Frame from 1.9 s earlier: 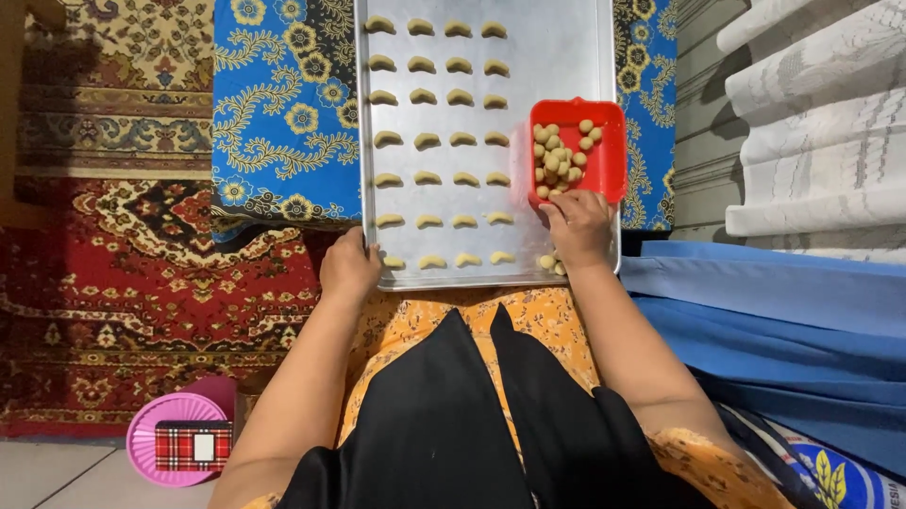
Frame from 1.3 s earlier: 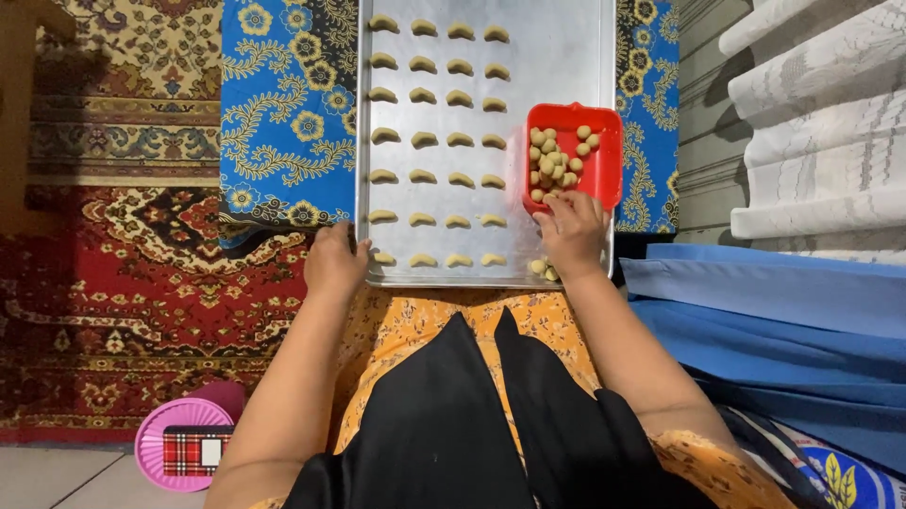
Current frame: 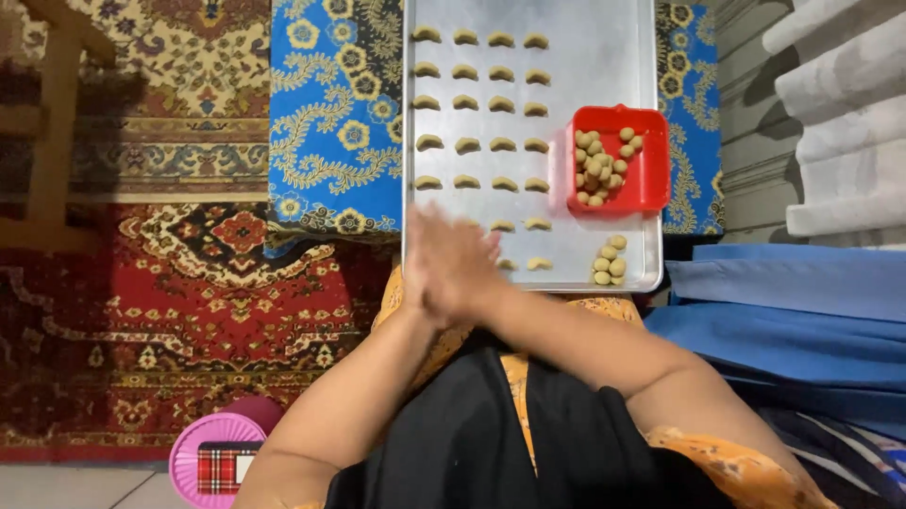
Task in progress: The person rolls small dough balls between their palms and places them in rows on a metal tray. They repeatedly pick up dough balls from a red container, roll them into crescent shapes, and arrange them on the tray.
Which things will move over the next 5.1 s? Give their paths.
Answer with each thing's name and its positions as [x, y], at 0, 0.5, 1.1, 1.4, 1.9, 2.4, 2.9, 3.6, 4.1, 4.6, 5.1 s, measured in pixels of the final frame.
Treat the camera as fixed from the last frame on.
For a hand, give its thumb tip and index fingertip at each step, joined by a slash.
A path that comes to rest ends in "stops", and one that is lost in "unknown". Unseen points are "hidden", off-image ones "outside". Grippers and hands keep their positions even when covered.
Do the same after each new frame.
left hand: [424, 213]/[482, 220] [410, 213]/[470, 216] [427, 225]/[477, 229] [417, 214]/[468, 218] [427, 222]/[473, 216] [430, 221]/[475, 224] [432, 220]/[488, 228] [409, 218]/[475, 217] [405, 218]/[497, 214] [409, 219]/[489, 223] [426, 221]/[491, 228]
right hand: [432, 285]/[419, 214] [413, 294]/[439, 215] [409, 325]/[424, 233] [415, 308]/[429, 220] [423, 280]/[444, 209] [426, 289]/[443, 202] [427, 310]/[445, 216] [421, 312]/[448, 213] [410, 263]/[470, 181] [435, 261]/[467, 167] [424, 256]/[453, 186]

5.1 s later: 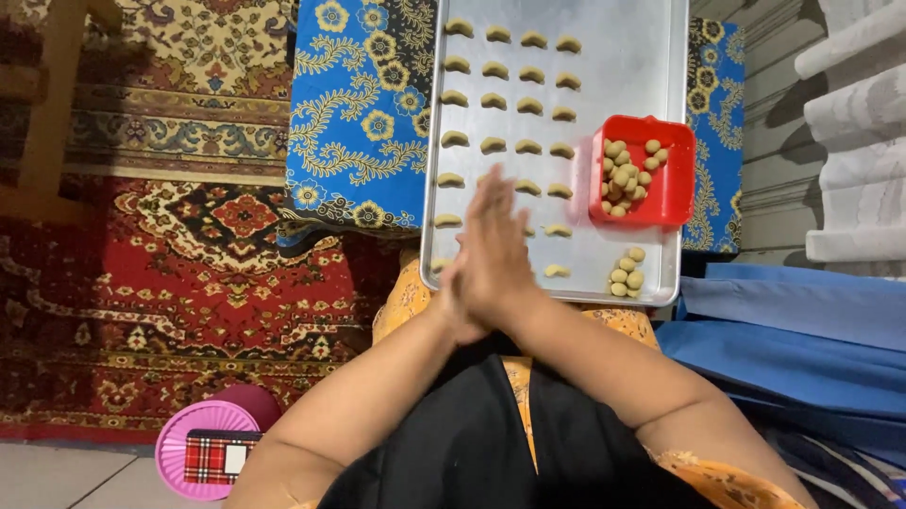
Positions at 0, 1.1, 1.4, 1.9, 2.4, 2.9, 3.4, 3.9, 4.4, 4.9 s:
left hand: [450, 221]/[514, 233] [446, 218]/[485, 189] [442, 214]/[536, 227] [422, 218]/[520, 230] [431, 222]/[527, 235] [428, 227]/[507, 239] [439, 228]/[499, 237] [470, 228]/[527, 229] [547, 262]/[596, 241] [580, 289]/[622, 228]
right hand: [444, 257]/[481, 187] [428, 316]/[458, 215] [431, 294]/[444, 215] [446, 287]/[461, 205] [452, 250]/[491, 179] [474, 280]/[473, 234] [471, 282]/[465, 268] [492, 319]/[499, 228] [531, 274]/[588, 195] [554, 271]/[613, 188]

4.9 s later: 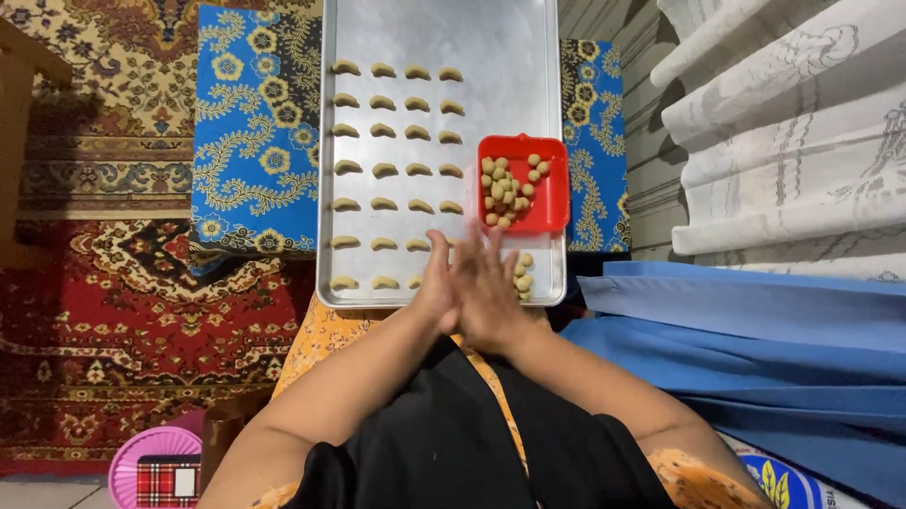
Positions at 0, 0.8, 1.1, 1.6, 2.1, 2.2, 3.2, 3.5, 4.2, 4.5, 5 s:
dough ball shaped into a crescent: hidden hidden [472, 291] [477, 286] hidden hidden [486, 282] stops
dough ball shaped into a crescent: hidden hidden hidden hidden hidden hidden hidden hidden hidden [530, 270] [498, 280]
small round dough ball: hidden hidden hidden hidden hidden hidden hidden hidden hidden [550, 259] [537, 245]
left hand: [434, 299]/[477, 240] [421, 245]/[491, 230] [425, 233]/[506, 241] [446, 237]/[479, 247] [473, 260]/[477, 254] [472, 251]/[473, 243] [433, 258]/[428, 253] [429, 261]/[424, 256] [425, 262]/[423, 259] [431, 255]/[433, 254] [432, 254]/[440, 253]
right hand: [445, 283]/[488, 202] [455, 267]/[501, 198] [470, 281]/[492, 197] [471, 295]/[471, 279] [482, 301]/[478, 297] [487, 294]/[485, 286] [484, 286]/[487, 276] [504, 285]/[518, 263] [522, 252]/[535, 240] [531, 260]/[545, 250] [515, 269]/[520, 255]

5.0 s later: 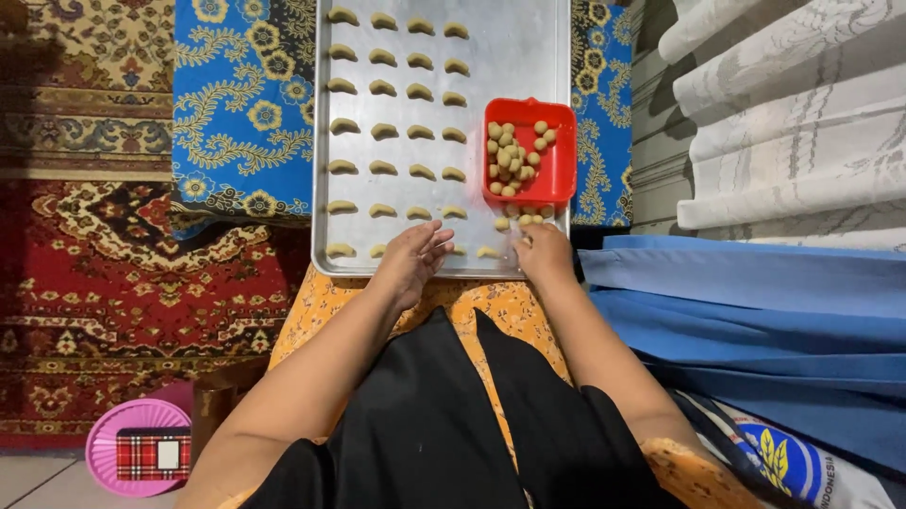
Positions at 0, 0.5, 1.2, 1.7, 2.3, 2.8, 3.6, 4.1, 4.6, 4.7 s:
dough ball shaped into a crescent: [497, 253] [461, 263] hidden hidden [450, 267] [450, 268] hidden hidden hidden hidden
left hand: [432, 222]/[439, 223] [440, 202]/[481, 232] [443, 236]/[474, 185] [411, 212]/[481, 224] [413, 223]/[478, 235] [428, 216]/[478, 233] [429, 209]/[480, 219] [418, 218]/[470, 217] [404, 213]/[472, 217] [411, 212]/[492, 226]
right hand: [513, 242]/[519, 229] [458, 252]/[468, 205] [443, 257]/[475, 192] [410, 307]/[449, 208] [447, 269]/[449, 242] [447, 272]/[450, 231] [428, 267]/[443, 204] [424, 266]/[453, 193] [415, 299]/[442, 210] [430, 244]/[477, 177]

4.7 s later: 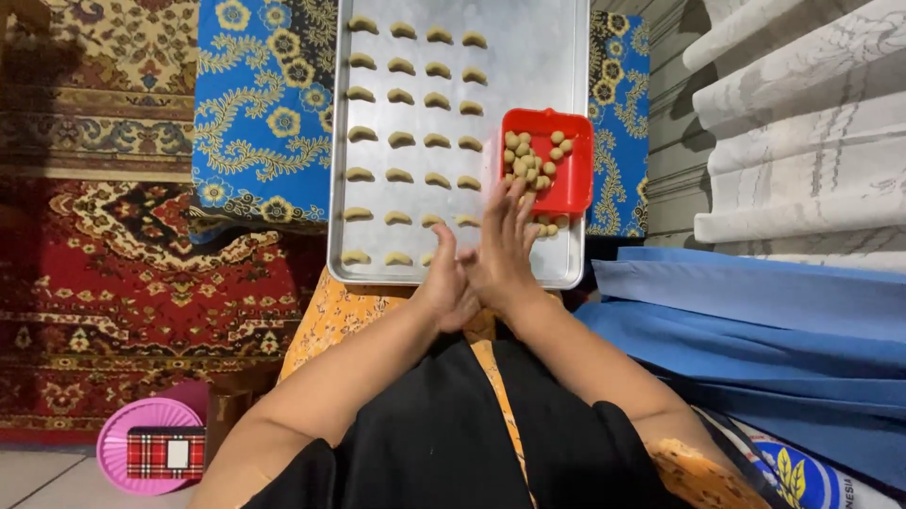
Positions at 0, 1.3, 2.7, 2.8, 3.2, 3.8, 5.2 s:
left hand: [429, 222]/[508, 235] [424, 202]/[506, 220] [418, 209]/[488, 219] [427, 202]/[512, 222] [428, 218]/[493, 211] [426, 207]/[496, 189] [413, 223]/[484, 226]
right hand: [446, 252]/[494, 186] [434, 304]/[467, 215] [431, 303]/[459, 218] [437, 258]/[496, 184] [451, 248]/[494, 190] [457, 245]/[499, 188] [466, 280]/[473, 254]

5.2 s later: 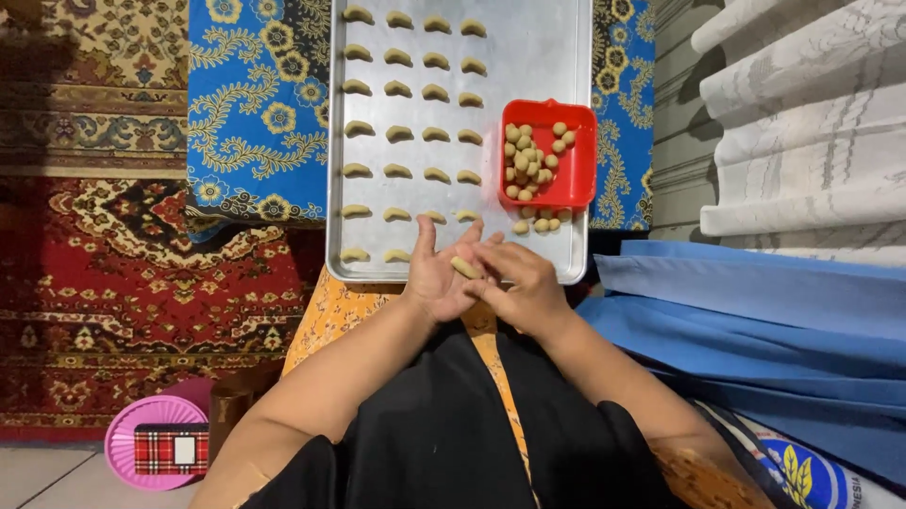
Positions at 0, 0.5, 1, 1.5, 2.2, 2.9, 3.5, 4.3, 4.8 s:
dough ball shaped into a crescent: [463, 267] [492, 259] [516, 252] [527, 258] [529, 258] [530, 258] [523, 258] hidden hidden
small round dough ball: [520, 226] [520, 226] [520, 226] [520, 226] [520, 226] [520, 226] [520, 226] [516, 229] [471, 273]
left hand: [410, 221]/[482, 222] [480, 235]/[486, 230] [454, 218]/[459, 222] [442, 230]/[442, 230] [427, 232]/[429, 233] [436, 236]/[434, 236] [432, 238]/[430, 236] [430, 227]/[434, 229] [435, 203]/[503, 217]
right hand: [465, 278]/[471, 252] [472, 286]/[469, 285] [516, 256]/[515, 248] [527, 261]/[531, 249] [499, 267]/[503, 245] [533, 273]/[537, 245] [509, 267]/[514, 246] [510, 235]/[511, 223] [461, 263]/[468, 200]

